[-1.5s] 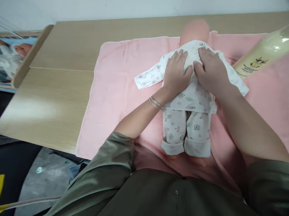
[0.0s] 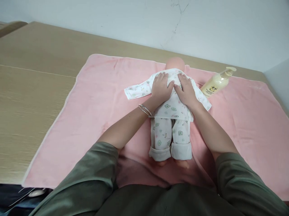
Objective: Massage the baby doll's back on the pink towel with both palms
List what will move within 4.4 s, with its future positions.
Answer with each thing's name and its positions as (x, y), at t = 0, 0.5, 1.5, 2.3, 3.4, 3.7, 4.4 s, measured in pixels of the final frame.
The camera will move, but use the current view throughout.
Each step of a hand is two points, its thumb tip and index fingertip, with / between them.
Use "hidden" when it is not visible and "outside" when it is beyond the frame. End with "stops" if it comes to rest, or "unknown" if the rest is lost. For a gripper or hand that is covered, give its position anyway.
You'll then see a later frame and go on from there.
left hand: (173, 81)/(169, 75) (171, 83)/(171, 76) (172, 83)/(171, 74) (168, 81)/(169, 76) (169, 84)/(168, 70) (189, 80)/(192, 71) (210, 52)/(218, 65)
right hand: (174, 84)/(175, 74) (176, 87)/(174, 78) (176, 87)/(174, 80) (175, 82)/(175, 72) (184, 80)/(179, 66) (228, 62)/(228, 45) (214, 69)/(214, 65)

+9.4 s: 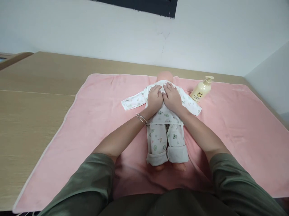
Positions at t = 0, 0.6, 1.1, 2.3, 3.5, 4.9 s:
right hand: (165, 93)/(164, 85) (165, 94)/(162, 86) (164, 98)/(161, 89) (166, 93)/(165, 87) (165, 93)/(163, 86) (168, 93)/(169, 94)

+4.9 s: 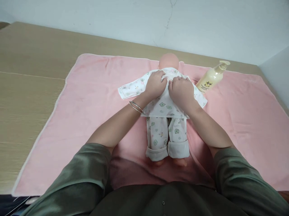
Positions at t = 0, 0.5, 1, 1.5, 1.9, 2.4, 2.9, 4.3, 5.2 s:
left hand: (164, 78)/(166, 78) (165, 78)/(167, 72) (165, 80)/(166, 77) (165, 78)/(164, 74) (164, 78)/(166, 75) (165, 78)/(165, 72) (165, 79)/(166, 78) (163, 79)/(164, 73) (161, 79)/(163, 74)
right hand: (171, 81)/(172, 82) (170, 81)/(166, 77) (170, 81)/(170, 78) (168, 80)/(167, 72) (168, 80)/(169, 71) (169, 84)/(169, 77) (171, 79)/(170, 72) (167, 80)/(164, 70) (169, 83)/(164, 73)

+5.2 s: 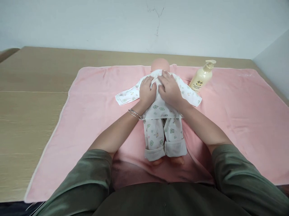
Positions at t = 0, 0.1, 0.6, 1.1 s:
left hand: (154, 83)/(155, 78) (154, 82)/(155, 78) (177, 59)/(190, 62) (190, 52)/(195, 59)
right hand: (161, 86)/(156, 77) (161, 87)/(156, 79) (190, 63)/(195, 48) (190, 63)/(192, 59)

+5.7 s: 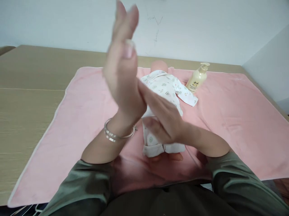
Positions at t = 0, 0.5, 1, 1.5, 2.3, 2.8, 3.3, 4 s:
right hand: (143, 121)/(127, 88) (158, 83)/(153, 76) (159, 83)/(161, 75) (159, 83)/(158, 75) (161, 82)/(162, 75) (160, 85)/(161, 77) (161, 86)/(161, 83) (161, 82)/(162, 76)

